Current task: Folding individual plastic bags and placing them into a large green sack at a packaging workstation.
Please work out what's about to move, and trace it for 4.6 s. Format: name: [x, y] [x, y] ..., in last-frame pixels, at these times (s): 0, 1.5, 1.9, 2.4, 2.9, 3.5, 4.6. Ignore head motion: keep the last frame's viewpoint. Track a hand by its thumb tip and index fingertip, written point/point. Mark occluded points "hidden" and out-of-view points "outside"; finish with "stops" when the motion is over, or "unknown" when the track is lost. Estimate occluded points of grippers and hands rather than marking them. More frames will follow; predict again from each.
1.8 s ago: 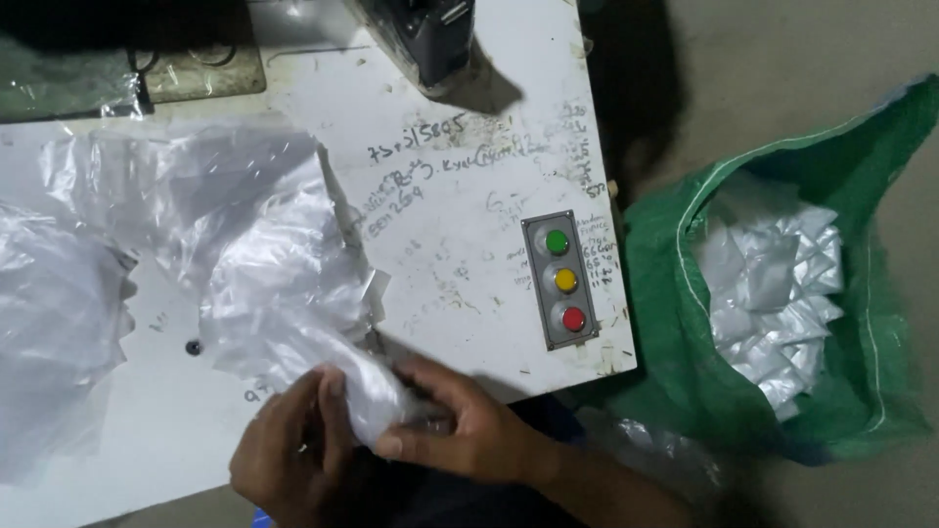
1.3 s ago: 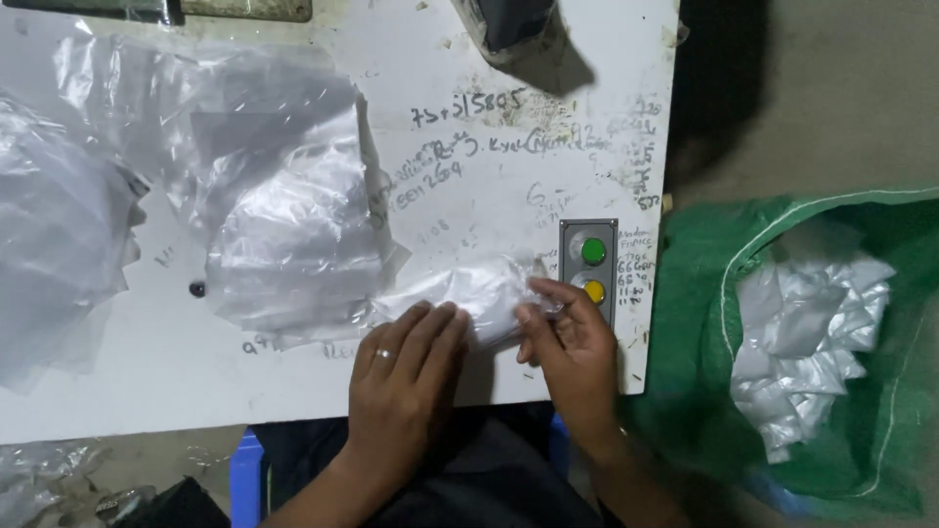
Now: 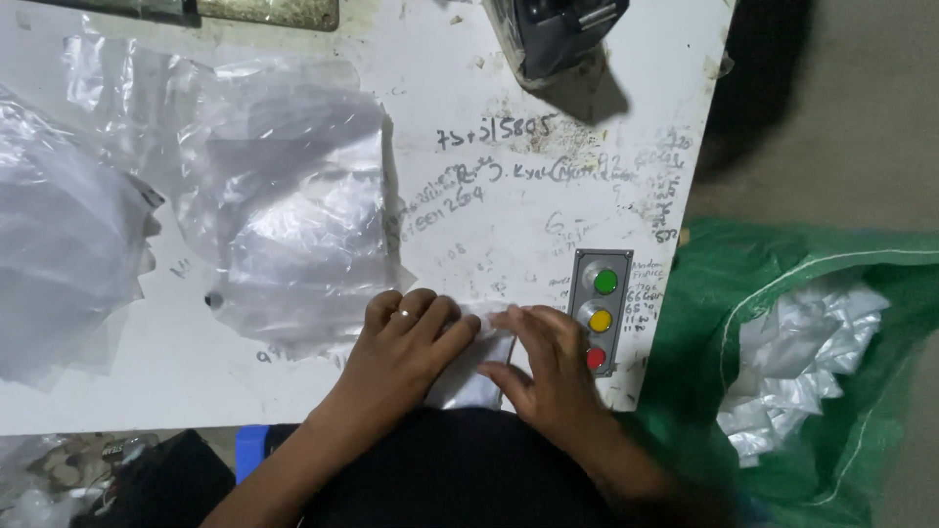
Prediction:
bundle of clear plastic bags: [472, 359] [445, 281] [475, 293] [520, 287] [534, 266] stops
bundle of clear plastic bags: [298, 213] [298, 213] [298, 213] [298, 213] [377, 266] [416, 417] [460, 332]
left hand: [453, 334]/[464, 321] [479, 324]/[470, 330] [492, 334]/[480, 333] [216, 254]/[160, 242] [310, 302]/[289, 272] [365, 405]/[319, 434] [100, 321]/[63, 333]
right hand: [481, 372]/[502, 319] [604, 122]/[609, 164] [515, 303]/[527, 309] [468, 284]/[486, 250] [355, 349]/[398, 239] [404, 482]/[389, 398] [410, 361]/[442, 302]

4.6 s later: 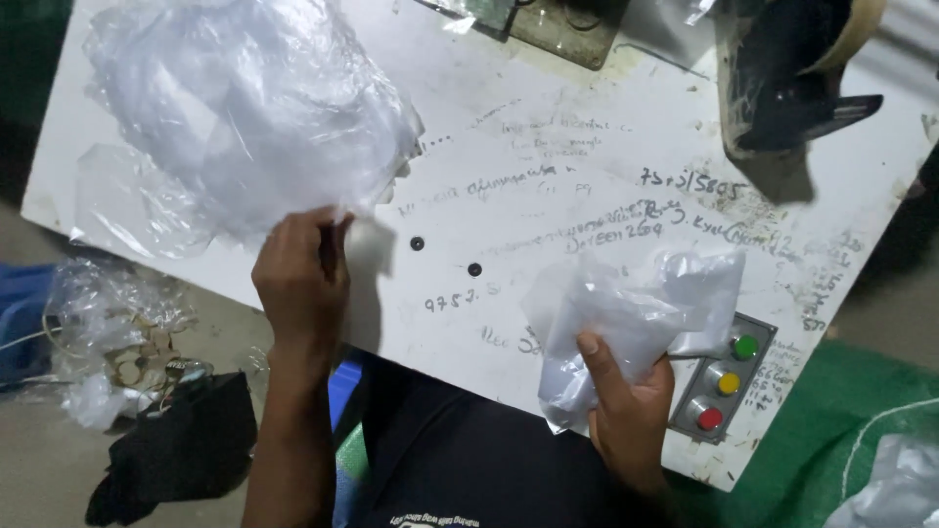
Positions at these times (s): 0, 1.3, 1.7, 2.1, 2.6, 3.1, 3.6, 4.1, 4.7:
bundle of clear plastic bags: [609, 337] [555, 292] [574, 271] [534, 268] [531, 287] [536, 353] [531, 359] [537, 295] [564, 273]
single clear plastic bag: [315, 169] [527, 258] [561, 269] [528, 269] [526, 288] [531, 354] [527, 361] [533, 299] [560, 276]
left hand: [356, 218]/[329, 217] [593, 350]/[585, 333] [558, 306]/[569, 284] [537, 318]/[529, 257] [517, 273]/[514, 257] [524, 325]/[517, 310] [529, 337]/[529, 309] [517, 277]/[500, 281] [546, 273]/[533, 222]
right hand: [585, 337]/[612, 302] [559, 365]/[554, 338] [621, 290]/[621, 270] [523, 311]/[541, 256] [515, 371]/[544, 316] [535, 356]/[560, 291] [549, 350]/[554, 315] [506, 364]/[561, 295] [516, 370]/[569, 318]

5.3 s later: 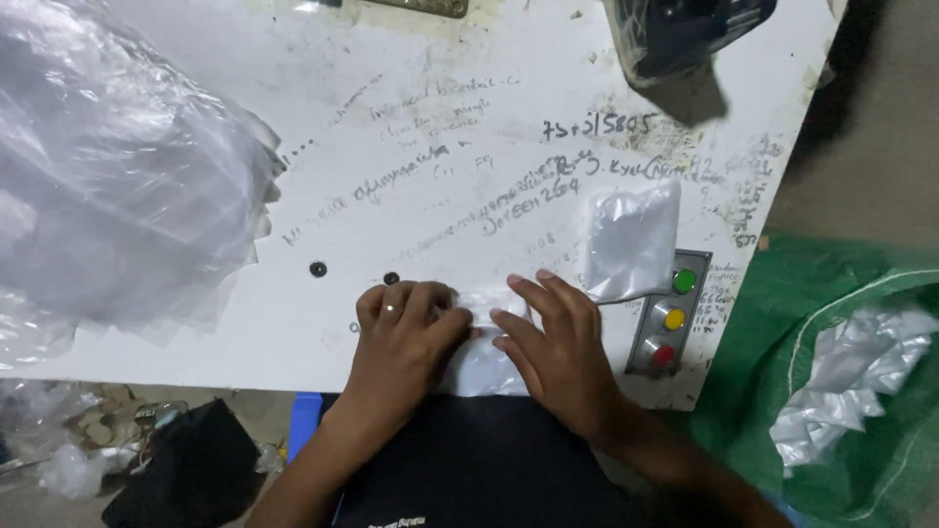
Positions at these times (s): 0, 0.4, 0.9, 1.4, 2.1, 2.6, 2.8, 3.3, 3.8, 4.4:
bundle of clear plastic bags: [632, 241] [632, 241] [632, 241] [632, 241] [632, 241] [632, 241] [632, 241] [632, 241] [632, 241] [637, 269]
bundle of clear plastic bags: [484, 349] [485, 345] [491, 353] [444, 288] [447, 280] [465, 321] [454, 321] [456, 349] [504, 319] [655, 258]
single clear plastic bag: [484, 349] [485, 345] [491, 353] [444, 288] [447, 280] [465, 321] [454, 321] [456, 349] [504, 319] [655, 258]
left hand: [466, 330]/[465, 322] [464, 316]/[471, 298] [471, 311]/[455, 311] [462, 355]/[461, 362] [491, 339]/[482, 344] [452, 307]/[436, 287] [448, 303]/[430, 281] [422, 405]/[406, 412] [514, 345]/[487, 332] [496, 311]/[511, 297]
right hand: [495, 356]/[491, 329] [495, 346]/[505, 298] [497, 320]/[509, 296] outside [496, 311]/[503, 332] [450, 286]/[475, 231] [439, 283]/[455, 225] [549, 312]/[518, 241] [522, 370]/[558, 260] [646, 273]/[697, 252]

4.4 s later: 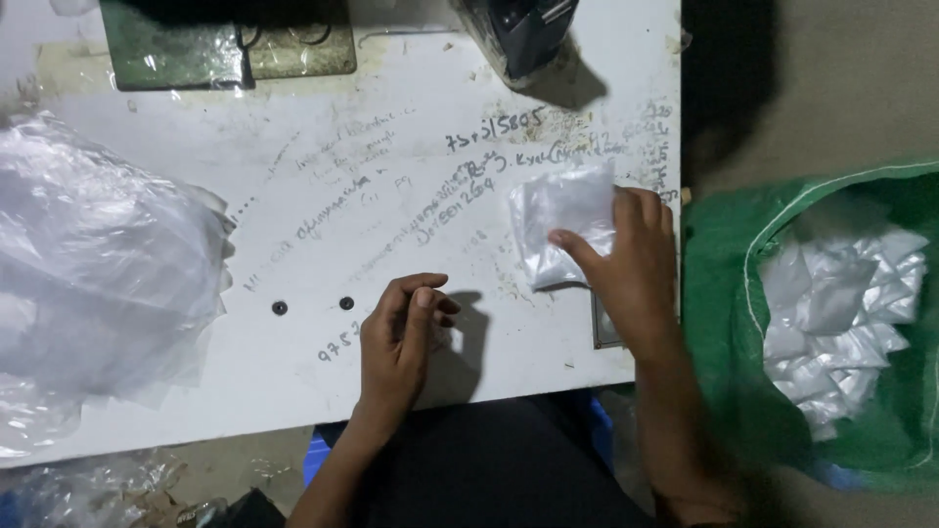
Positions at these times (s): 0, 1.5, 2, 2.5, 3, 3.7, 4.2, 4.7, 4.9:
bundle of clear plastic bags: hidden outside [500, 139] [543, 243] [475, 393] [477, 283] [490, 301] [499, 333] [530, 278]
bundle of clear plastic bags: hidden outside outside [342, 220] stops
left hand: [426, 292]/[445, 281] outside outside [341, 228]/[194, 162] [437, 390]/[405, 422] [475, 322]/[452, 283] [492, 328]/[465, 261] [458, 331]/[461, 286] [256, 333]/[258, 343]
right hand: [558, 231]/[605, 204] outside [531, 147]/[574, 115] [593, 274]/[586, 247] [508, 378]/[485, 358] [559, 319]/[543, 284] [520, 321]/[517, 298] [494, 345]/[498, 304] [498, 295]/[499, 261]

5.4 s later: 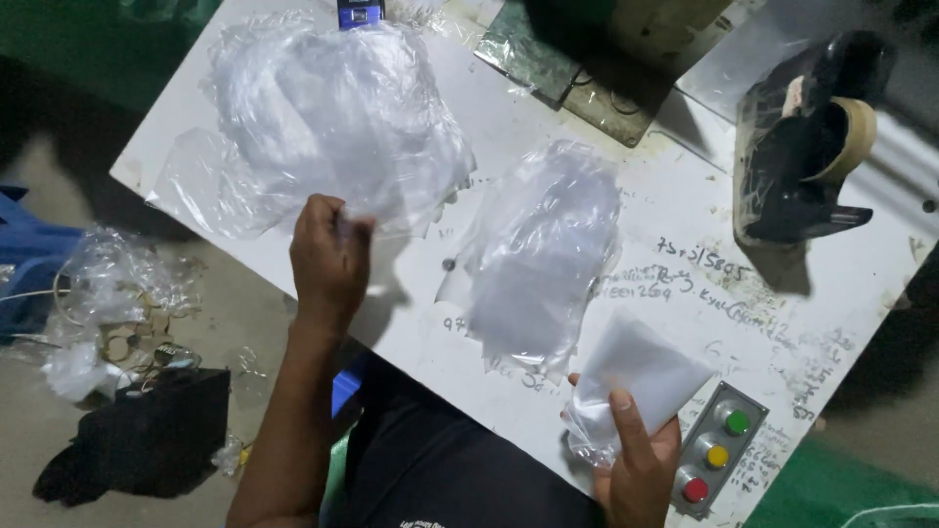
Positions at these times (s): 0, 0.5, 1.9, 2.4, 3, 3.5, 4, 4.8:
bundle of clear plastic bags: [634, 381] [613, 404] [624, 395] [616, 379] [649, 372] [668, 356] [652, 355] [597, 421]
single clear plastic bag: [359, 183] [497, 270] [573, 372] [604, 352] [645, 366] [665, 353] [652, 355] [597, 421]
left hand: [359, 214]/[355, 225] [486, 284]/[478, 291] [583, 360]/[564, 379] [645, 386]/[634, 384] [697, 443]/[696, 419] [661, 390]/[678, 350] [641, 354]/[646, 340] [600, 386]/[595, 381]
right hand: [621, 393]/[643, 360] [593, 410]/[608, 391] [614, 399]/[628, 368] [595, 436]/[605, 380] [679, 426]/[662, 406] [656, 379]/[673, 381] [602, 419]/[637, 396] [629, 412]/[630, 393]

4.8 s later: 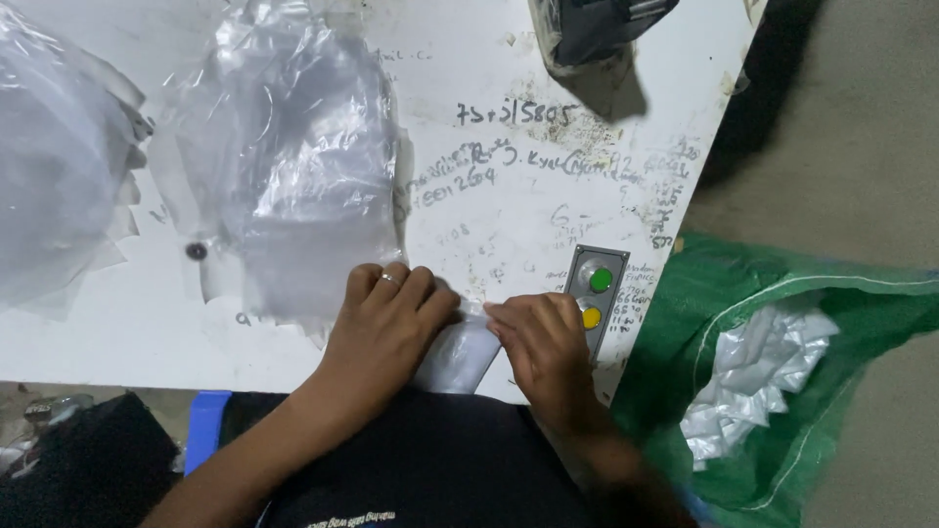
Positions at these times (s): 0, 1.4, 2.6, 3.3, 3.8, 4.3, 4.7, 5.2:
bundle of clear plastic bags: [458, 352] [470, 261] [561, 397] hidden hidden hidden hidden hidden
bundle of clear plastic bags: [301, 164] [301, 164] [301, 164] [314, 192] [451, 352] [412, 381] [417, 312] [482, 287]
single clear plastic bag: [458, 352] [470, 261] [561, 397] hidden hidden hidden hidden hidden
left hand: [450, 315]/[446, 309] [523, 321]/[508, 321] [494, 444]/[501, 367] [230, 235]/[174, 187] [346, 391]/[346, 368] [329, 454]/[303, 400] [326, 388]/[261, 338] [103, 349]/[102, 353]
right hand: [489, 327]/[485, 307] [562, 286]/[551, 314] [577, 385]/[598, 366] [453, 302]/[478, 241] [408, 387]/[427, 339] [416, 406]/[402, 384] [417, 359]/[425, 327] [380, 383]/[396, 333]

